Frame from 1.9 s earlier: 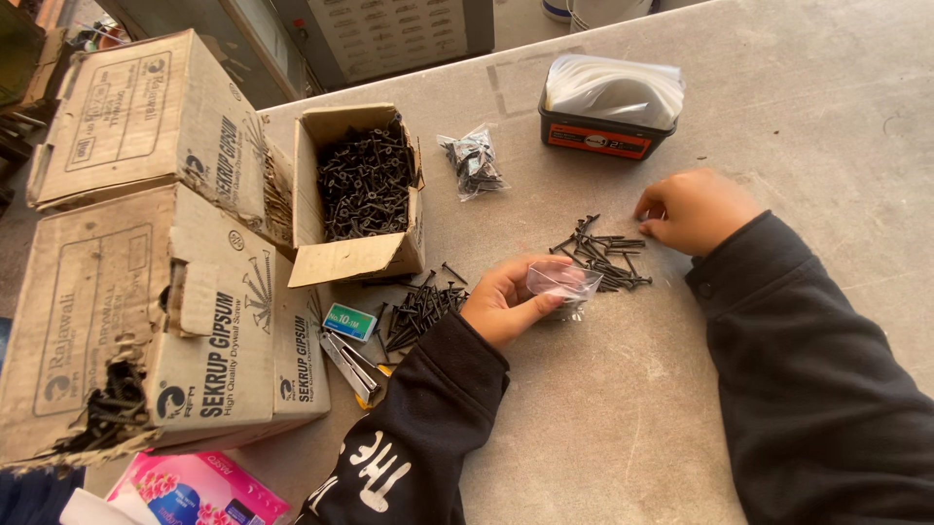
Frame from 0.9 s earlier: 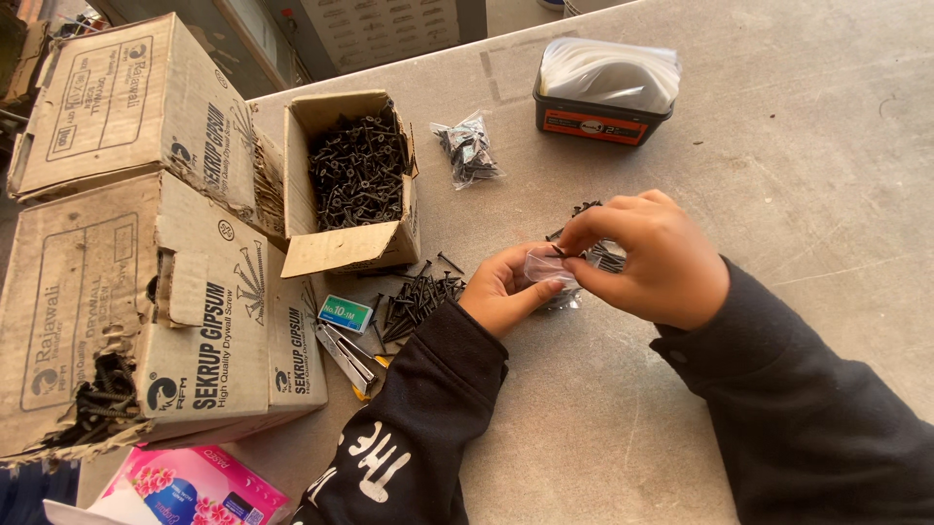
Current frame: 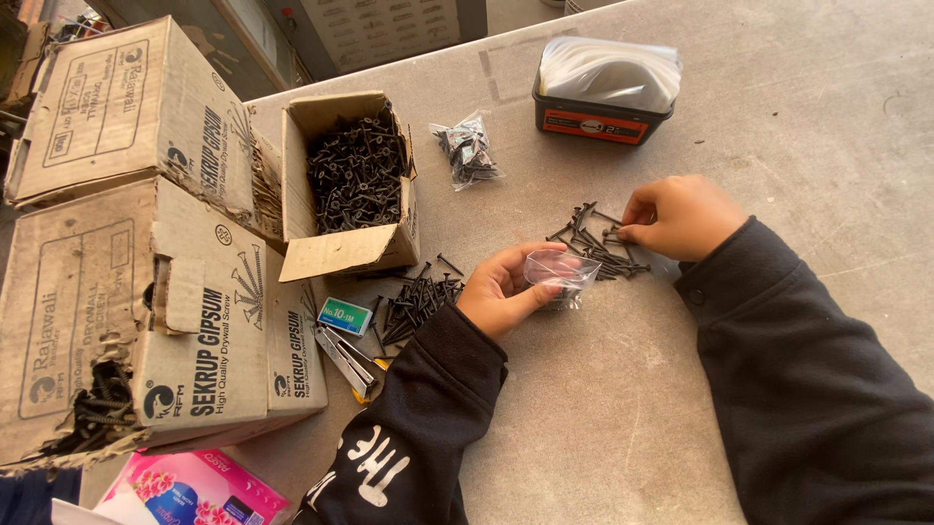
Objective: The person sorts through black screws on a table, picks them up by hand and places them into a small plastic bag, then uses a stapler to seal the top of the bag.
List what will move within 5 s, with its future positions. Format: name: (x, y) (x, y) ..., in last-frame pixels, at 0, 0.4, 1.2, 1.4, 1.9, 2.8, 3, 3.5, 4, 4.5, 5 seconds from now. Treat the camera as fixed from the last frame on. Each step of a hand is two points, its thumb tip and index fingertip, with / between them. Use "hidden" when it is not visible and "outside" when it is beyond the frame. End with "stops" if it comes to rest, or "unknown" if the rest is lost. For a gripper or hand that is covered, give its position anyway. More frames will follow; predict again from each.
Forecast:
black screw: hidden (610, 203) (554, 264) hidden hidden hidden hidden hidden hidden hidden hidden
black screw: hidden hidden hidden hidden hidden (603, 213) (601, 216) (596, 221) (556, 255) hidden hidden
right hand: (627, 234)/(631, 227) (611, 211)/(620, 205) (566, 264)/(567, 263) (590, 223)/(595, 217) (616, 254)/(625, 249) (638, 201)/(619, 207) (615, 216)/(604, 220) (601, 230)/(606, 223) (573, 263)/(557, 252) (640, 294)/(655, 277) (637, 251)/(644, 245)

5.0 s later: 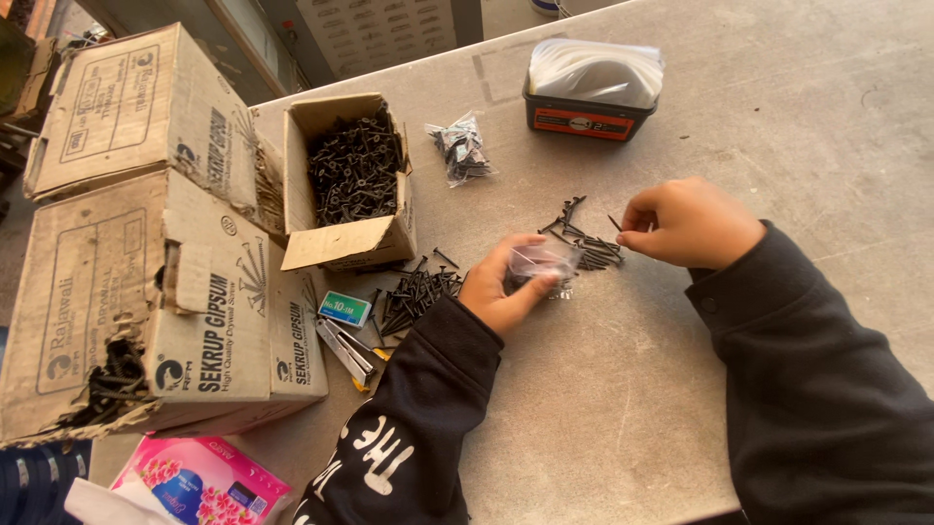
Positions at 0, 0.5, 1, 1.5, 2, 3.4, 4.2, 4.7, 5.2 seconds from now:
small clear plastic bag: (544, 268) (550, 272) (543, 268) (555, 274) (559, 268) (563, 264) (556, 268) (557, 271) (559, 263)
black screw: (614, 223) (608, 224) (601, 225) (565, 251) hidden hidden hidden hidden hidden
left hand: (555, 281)/(546, 244) (548, 271)/(545, 266) (547, 267)/(539, 250) (561, 277)/(551, 234) (571, 283)/(561, 234) (565, 272)/(555, 232) (567, 280)/(564, 243) (579, 286)/(564, 232) (570, 281)/(557, 231)
right hand: (623, 241)/(631, 236) (618, 250)/(620, 249) (618, 234)/(623, 232) (585, 250)/(596, 244) (586, 274)/(569, 251) (612, 272)/(626, 269) (574, 257)/(574, 251) (573, 272)/(559, 258) (610, 251)/(618, 249)

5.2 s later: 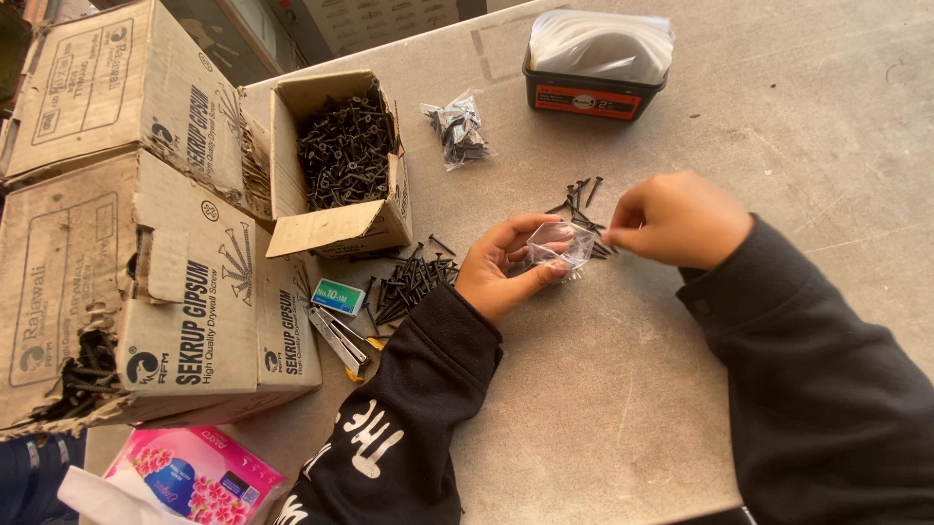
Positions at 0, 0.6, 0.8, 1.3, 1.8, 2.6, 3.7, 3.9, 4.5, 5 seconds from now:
black screw: hidden hidden hidden (610, 237) (525, 245) (545, 223) hidden hidden hidden hidden
left hand: (569, 270)/(556, 216) (561, 263)/(551, 216) (564, 264)/(552, 215) (561, 265)/(552, 217) (563, 266)/(550, 215) (557, 258)/(547, 217) (571, 293)/(559, 217) (560, 263)/(549, 223) (565, 277)/(558, 246) (559, 276)/(551, 246)
right hand: (612, 237)/(621, 236) (601, 230)/(614, 233) (603, 232)/(616, 237) (611, 228)/(619, 224) (550, 235)/(552, 240) (565, 216)/(573, 207) (573, 245)/(572, 243) (579, 238)/(577, 237) (594, 244)/(609, 242) (584, 236)/(601, 231)

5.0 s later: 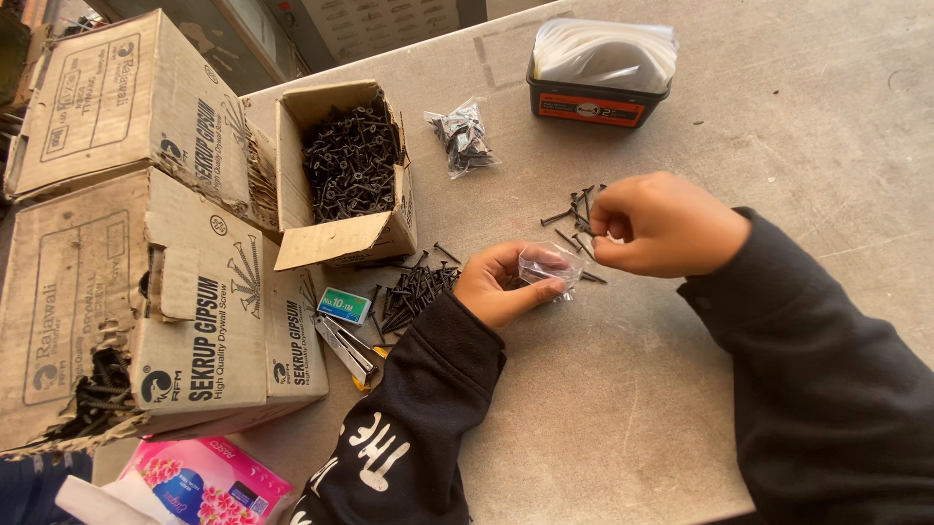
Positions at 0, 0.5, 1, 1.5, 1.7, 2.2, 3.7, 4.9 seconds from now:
black screw: (593, 277) (593, 277) (593, 277) (588, 276) (576, 271) (539, 254) hidden hidden
left hand: (564, 286)/(556, 255) (569, 292)/(559, 258) (541, 256)/(559, 250) (546, 279)/(542, 247) (552, 267)/(556, 257) (554, 280)/(531, 222) (553, 270)/(547, 273) (557, 295)/(541, 223)
right hand: (589, 247)/(606, 241) (562, 282)/(570, 269) (586, 213)/(579, 213) (602, 282)/(619, 279) (604, 258)/(625, 251) (554, 262)/(584, 258) (588, 239)/(578, 245) (564, 252)/(548, 275)

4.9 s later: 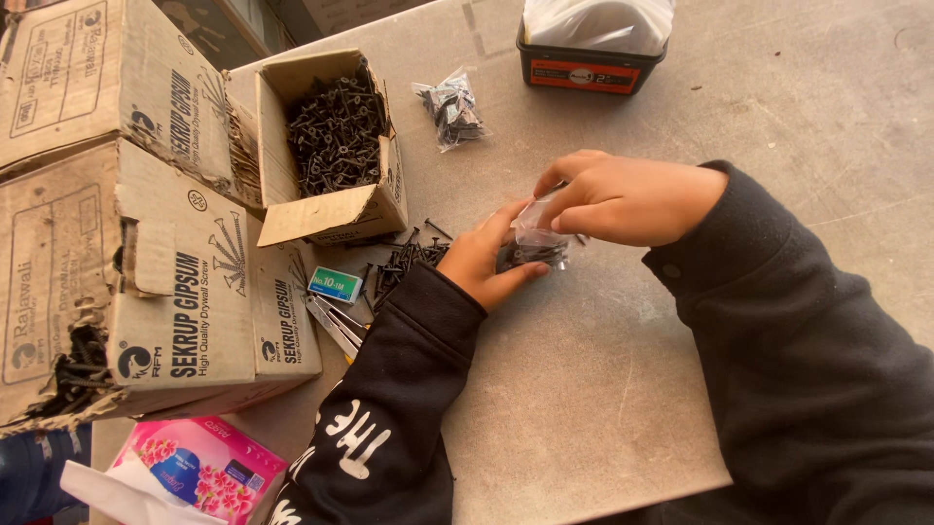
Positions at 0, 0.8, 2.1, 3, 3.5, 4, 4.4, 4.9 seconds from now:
small clear plastic bag: (537, 239) (545, 241) (524, 236) (525, 238) (525, 232) stops
black screw: hidden hidden (590, 219) (534, 192) hidden hidden hidden hidden
black screw: hidden hidden hidden hidden hidden (584, 199) (581, 205) (530, 185)
left hand: (549, 269)/(532, 195) (534, 237)/(539, 219) (541, 260)/(537, 217) (544, 256)/(539, 216) (540, 249)/(534, 219) (535, 242)/(529, 215) stops
right hand: (553, 222)/(538, 247) (587, 229)/(576, 224) (599, 230)/(612, 227) (558, 203)/(544, 190) (577, 202)/(580, 200) (605, 206)/(621, 211) (591, 213)/(610, 215) (547, 190)/(546, 183)

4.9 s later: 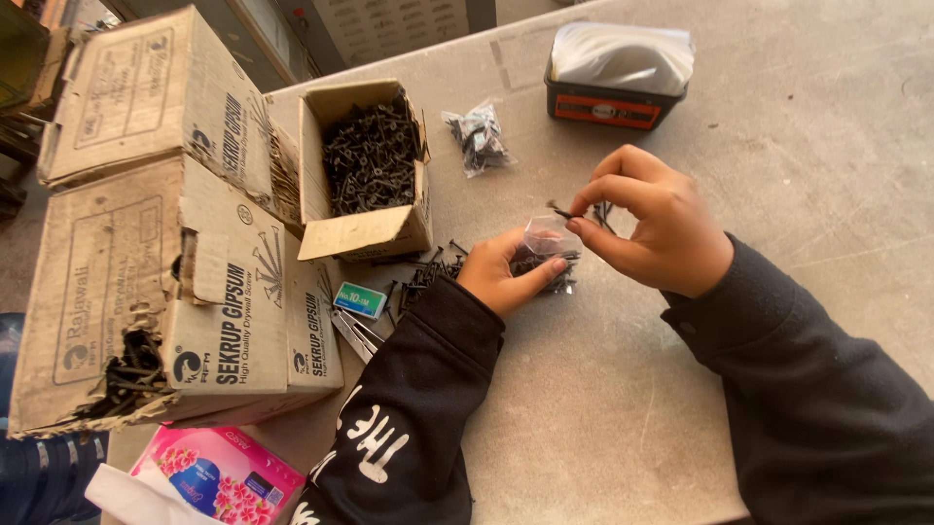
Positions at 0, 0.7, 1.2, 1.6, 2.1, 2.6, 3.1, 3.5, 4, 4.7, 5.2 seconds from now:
small clear plastic bag: (547, 255) (549, 254) (549, 254) (551, 253) (550, 255) (550, 255) (552, 256) (549, 259) (534, 266) (528, 255) (528, 263)
black screw: hidden hidden (608, 192) (593, 175) hidden hidden hidden hidden hidden hidden hidden
black screw: hidden hidden hidden hidden (608, 211) (608, 216) (618, 230) (548, 239) hidden hidden hidden
black screw: hidden hidden (599, 213) (599, 213) (599, 213) (599, 213) (599, 213) (599, 213) (572, 269) (543, 224) hidden
left hand: (565, 262)/(560, 240) (562, 265)/(559, 242) (559, 264)/(557, 240) (565, 263)/(560, 240) (562, 267)/(560, 243) (563, 268)/(559, 243) (563, 271)/(561, 244) (563, 271)/(564, 249) (539, 244)/(532, 230) (543, 251)/(531, 212) (555, 265)/(524, 202)
right hand: (578, 218)/(577, 212) (605, 224)/(613, 223) (613, 199)/(623, 206) (590, 187)/(597, 185) (614, 188)/(617, 184) (618, 224)/(628, 226) (630, 241)/(622, 228) (554, 237)/(551, 224) (581, 267)/(577, 263) (563, 232)/(555, 226) (548, 249)/(547, 244)

